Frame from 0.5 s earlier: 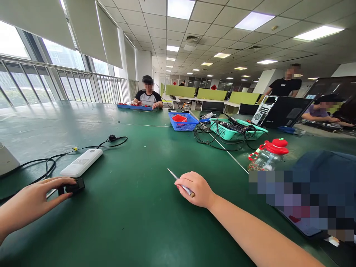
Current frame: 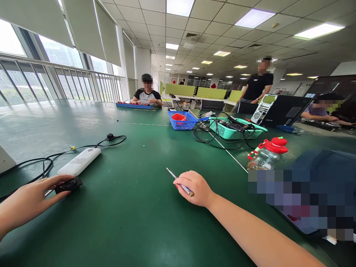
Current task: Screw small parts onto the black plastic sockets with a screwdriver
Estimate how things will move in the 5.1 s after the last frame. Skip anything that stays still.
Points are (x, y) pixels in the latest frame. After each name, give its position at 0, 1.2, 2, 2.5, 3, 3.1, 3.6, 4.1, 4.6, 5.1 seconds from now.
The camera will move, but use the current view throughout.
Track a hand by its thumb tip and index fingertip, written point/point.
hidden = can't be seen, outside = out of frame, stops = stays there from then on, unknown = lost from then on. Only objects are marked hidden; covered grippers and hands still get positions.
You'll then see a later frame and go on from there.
small screwdriver: (181, 184) (189, 183) (180, 188) (182, 186) (189, 173) (191, 169) (187, 171) (189, 169) (185, 174) (188, 170)
black plastic socket: (68, 185) (170, 168) (169, 170) stops
small black socket part: hidden hidden hidden hidden (174, 164) (179, 163) (182, 159) stops
left hand: (70, 189)/(75, 178) (172, 171)/(174, 164) (170, 172)/(173, 165) (171, 173)/(173, 165) (172, 175)/(172, 160) (172, 176)/(172, 159) (171, 177)/(173, 163) (172, 177)/(173, 165) stops
right hand: (179, 185)/(175, 185) (182, 181)/(184, 185) (175, 188)/(180, 192) (175, 185)/(176, 186) (183, 171)/(182, 174) (187, 166)/(186, 171) (182, 166)/(183, 174) (185, 164)/(185, 173) (181, 170)/(181, 179) (184, 166)/(185, 174)

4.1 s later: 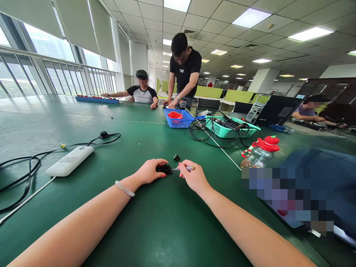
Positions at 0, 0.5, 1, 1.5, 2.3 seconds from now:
small screwdriver: (184, 168) (180, 173) (182, 169) (190, 163) (184, 166)
left hand: (166, 176)/(168, 164) (166, 175)/(168, 165) (166, 174)/(169, 165) (163, 164)/(165, 156) (171, 171)/(169, 158)
right hand: (179, 163)/(180, 172) (175, 169)/(175, 178) (178, 165)/(179, 173) (187, 159)/(184, 164) (181, 167)/(178, 166)

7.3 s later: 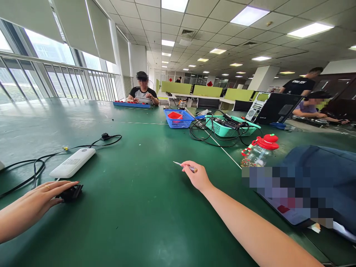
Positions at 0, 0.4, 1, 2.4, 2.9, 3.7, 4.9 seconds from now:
small screwdriver: (186, 167) (186, 166) (184, 174) (178, 183) (176, 183) (184, 176) (187, 167)
black plastic socket: hidden (73, 192) (149, 165) (168, 168) stops
right hand: (185, 166)/(181, 167) (184, 166)/(181, 168) (180, 174)/(179, 178) (171, 179)/(175, 183) (169, 181)/(174, 184) (177, 173)/(177, 177) (184, 162)/(181, 169)

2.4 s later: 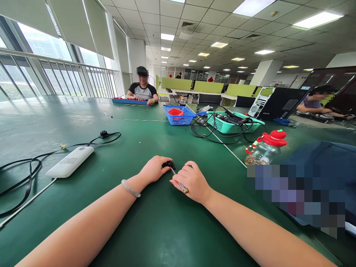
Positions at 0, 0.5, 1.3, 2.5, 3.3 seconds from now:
small screwdriver: (180, 182) (178, 181) (186, 175) (189, 165) (187, 170)
left hand: (169, 167)/(173, 160) (169, 166)/(173, 160) (170, 169)/(173, 159) (169, 171)/(174, 160) (172, 175)/(174, 162)
right hand: (172, 178)/(176, 182) (170, 180)/(176, 182) (179, 171)/(179, 175) (186, 160)/(183, 167) (183, 164)/(183, 175)

